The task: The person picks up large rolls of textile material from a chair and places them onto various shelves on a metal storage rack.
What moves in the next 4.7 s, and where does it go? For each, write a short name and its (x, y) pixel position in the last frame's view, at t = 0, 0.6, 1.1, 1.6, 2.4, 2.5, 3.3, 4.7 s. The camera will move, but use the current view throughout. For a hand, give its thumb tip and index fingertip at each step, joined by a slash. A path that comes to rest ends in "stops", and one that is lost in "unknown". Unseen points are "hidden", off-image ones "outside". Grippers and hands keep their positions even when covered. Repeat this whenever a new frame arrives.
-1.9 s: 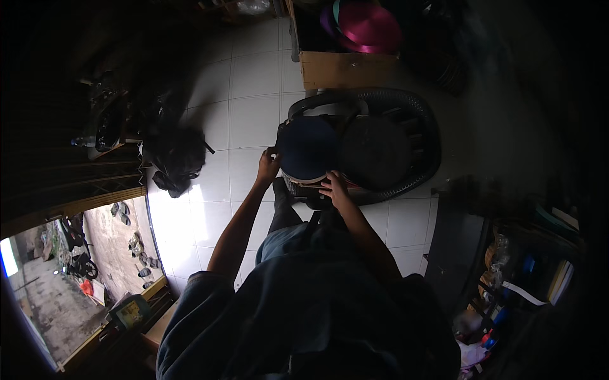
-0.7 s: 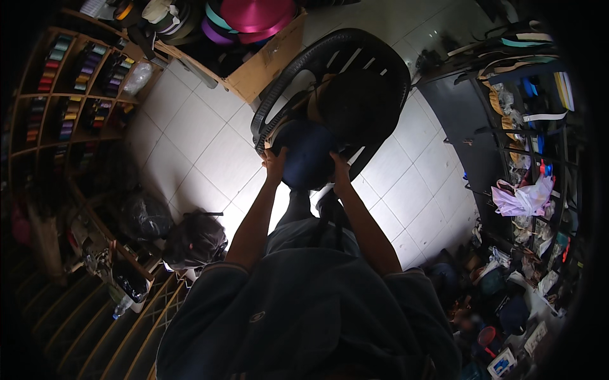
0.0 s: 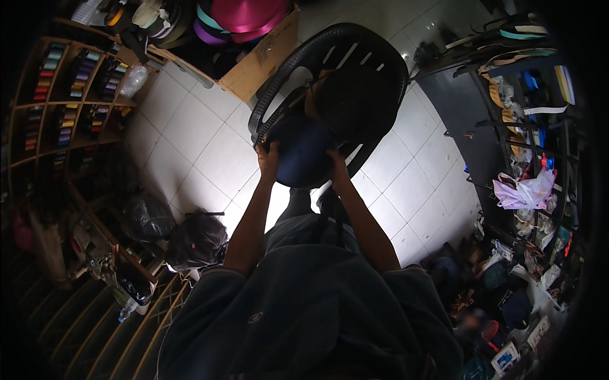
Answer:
navy blue webbing roll: (302, 152) (304, 162) (310, 173) (325, 180) (320, 175) (320, 174) (305, 171) (368, 134)
left hand: (275, 141)/(269, 142) (269, 144)/(275, 145) (299, 156)/(288, 138) (316, 164)/(309, 143) (317, 155)/(313, 137) (317, 154)/(313, 136) (295, 148)/(294, 134) (336, 101)/(334, 87)
right hand: (331, 151)/(326, 143) (335, 154)/(336, 149) (348, 165)/(334, 158) (321, 125)/(318, 128) (352, 139)/(358, 148) (352, 140)/(358, 148) (372, 152)/(373, 138) (417, 184)/(407, 180)

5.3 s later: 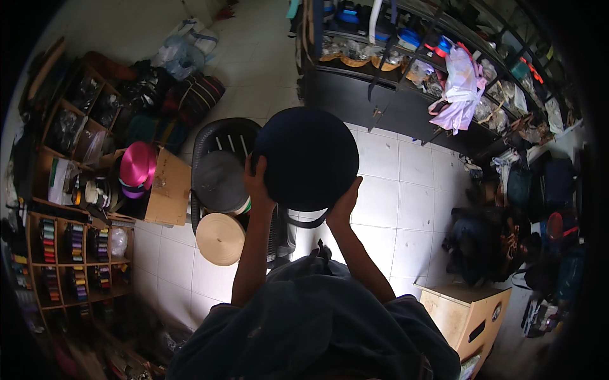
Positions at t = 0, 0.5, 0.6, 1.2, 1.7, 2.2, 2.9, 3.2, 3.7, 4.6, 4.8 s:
navy blue webbing roll: (306, 159) (394, 135) (404, 128) (411, 57) (410, 19) (401, 6) (403, 3) stops
left hand: (263, 158)/(263, 149) (363, 123)/(357, 115) (376, 114)/(367, 105) (375, 31)/(378, 35) outside/(386, 9) outside/(379, 5) (410, 18)/(406, 7) (410, 17)/(407, 2) (411, 15)/(406, 0) (411, 12)/outside (411, 18)/(410, 7)
right hand: (360, 177)/(340, 169) (414, 158)/(413, 153) (424, 151)/(422, 145) (432, 72)/(430, 73) (430, 21)/(428, 24) (421, 5)/(418, 8) (423, 8)/(422, 12) (413, 13)/(428, 7) (411, 12)/(417, 5) (424, 28)/(431, 29) (423, 24)/(426, 26)

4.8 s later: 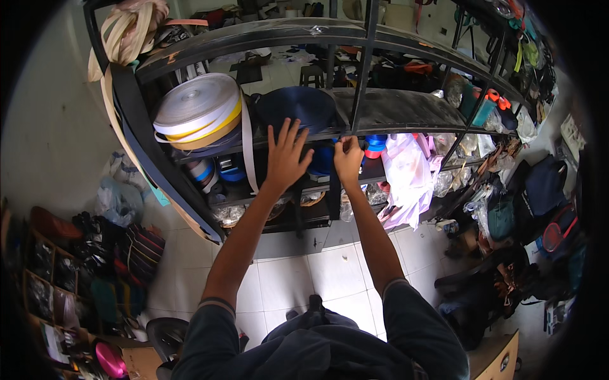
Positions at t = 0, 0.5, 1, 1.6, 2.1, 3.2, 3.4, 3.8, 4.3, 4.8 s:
left hand: (314, 151)/(306, 129) (270, 134)/(268, 128) (253, 129)/(246, 119) (232, 236)/(229, 224) outside outside outside outside outside outside
right hand: (337, 140)/(342, 141) (323, 149)/(314, 151) (328, 178)/(319, 182) (257, 226)/(247, 235) (210, 377)/outside (188, 369)/(188, 354) (190, 369)/(189, 357) (191, 369)/(190, 355) (189, 368)/(186, 354) (188, 371)/(187, 361)

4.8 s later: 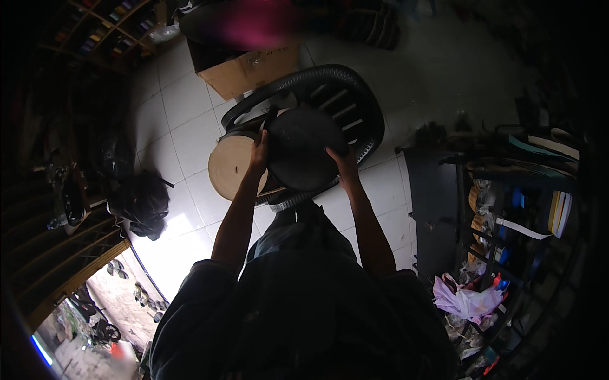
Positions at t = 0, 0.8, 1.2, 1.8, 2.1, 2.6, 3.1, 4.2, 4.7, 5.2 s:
black webbing roll: (305, 149) (361, 205) (427, 253) (502, 280) (515, 275) (523, 276) (538, 263) (539, 243) (542, 256) (543, 259)
left hand: (266, 129)/(271, 131) (359, 166)/(350, 158) (448, 218)/(437, 218) (527, 252)/(519, 252) (537, 247)/(533, 246) (546, 250)/(542, 251) (559, 240)/(555, 244) (560, 227)/(554, 228) (555, 248)/(558, 240) (538, 268)/(547, 262)
right hand: (328, 150)/(333, 139) (400, 220)/(387, 210) (446, 277)/(439, 265) (496, 312)/(500, 303) (508, 306)/(511, 297) (519, 304)/(522, 295) (535, 291)/(537, 282) (538, 274)/(539, 261) (540, 283)/(540, 279) (531, 271)/(535, 282)

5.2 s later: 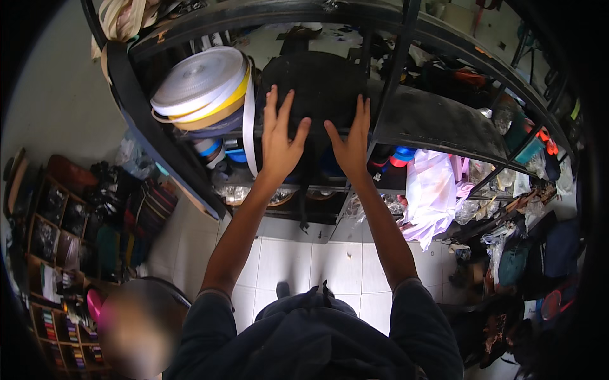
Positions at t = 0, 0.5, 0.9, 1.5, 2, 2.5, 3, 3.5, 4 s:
tan webbing roll: (155, 336) (155, 336) (155, 336) (155, 336) (155, 336) (163, 336) (156, 340) (157, 357) (163, 372)
left hand: (306, 116)/(292, 90) (293, 141)/(275, 112) (241, 270)/(222, 253) outside/(195, 378) outside (175, 378)/(177, 373) outside/(174, 375) (157, 367)/(167, 361) (164, 377)/(171, 374)
right hand: (330, 121)/(364, 96) (321, 124)/(360, 100) (274, 256)/(285, 223) (197, 349)/(191, 342) (181, 345)/(184, 338) (175, 335)/(183, 323) (168, 335)/(171, 323) (188, 356)/(178, 351) (186, 366)/(182, 361)

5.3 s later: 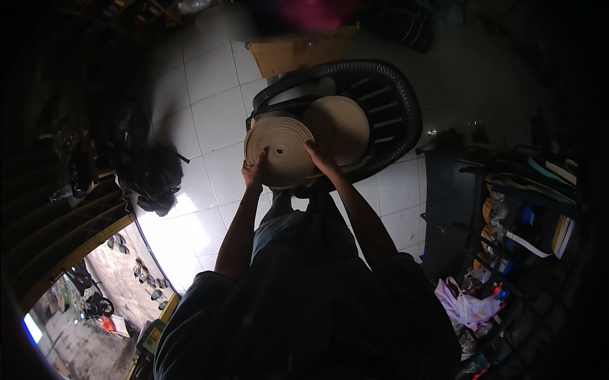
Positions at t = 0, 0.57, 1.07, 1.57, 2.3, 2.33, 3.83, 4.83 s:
large tan webbing roll: (338, 129) (338, 129) (338, 129) (338, 129) (345, 128) (345, 128) (380, 138) (413, 259)
left hand: (262, 152)/(256, 154) (257, 154)/(240, 159) (253, 153)/(238, 152) (249, 163)/(231, 159) (307, 121)/(303, 105) (309, 121)/(304, 104) (327, 131)/(322, 118) (344, 193)/(346, 179)
right hand: (304, 148)/(308, 142) (339, 144)/(361, 135) (337, 156)/(353, 148) (341, 144)/(357, 133) (334, 154)/(335, 155) (334, 154)/(335, 155) (362, 159)/(370, 154) (414, 224)/(396, 205)

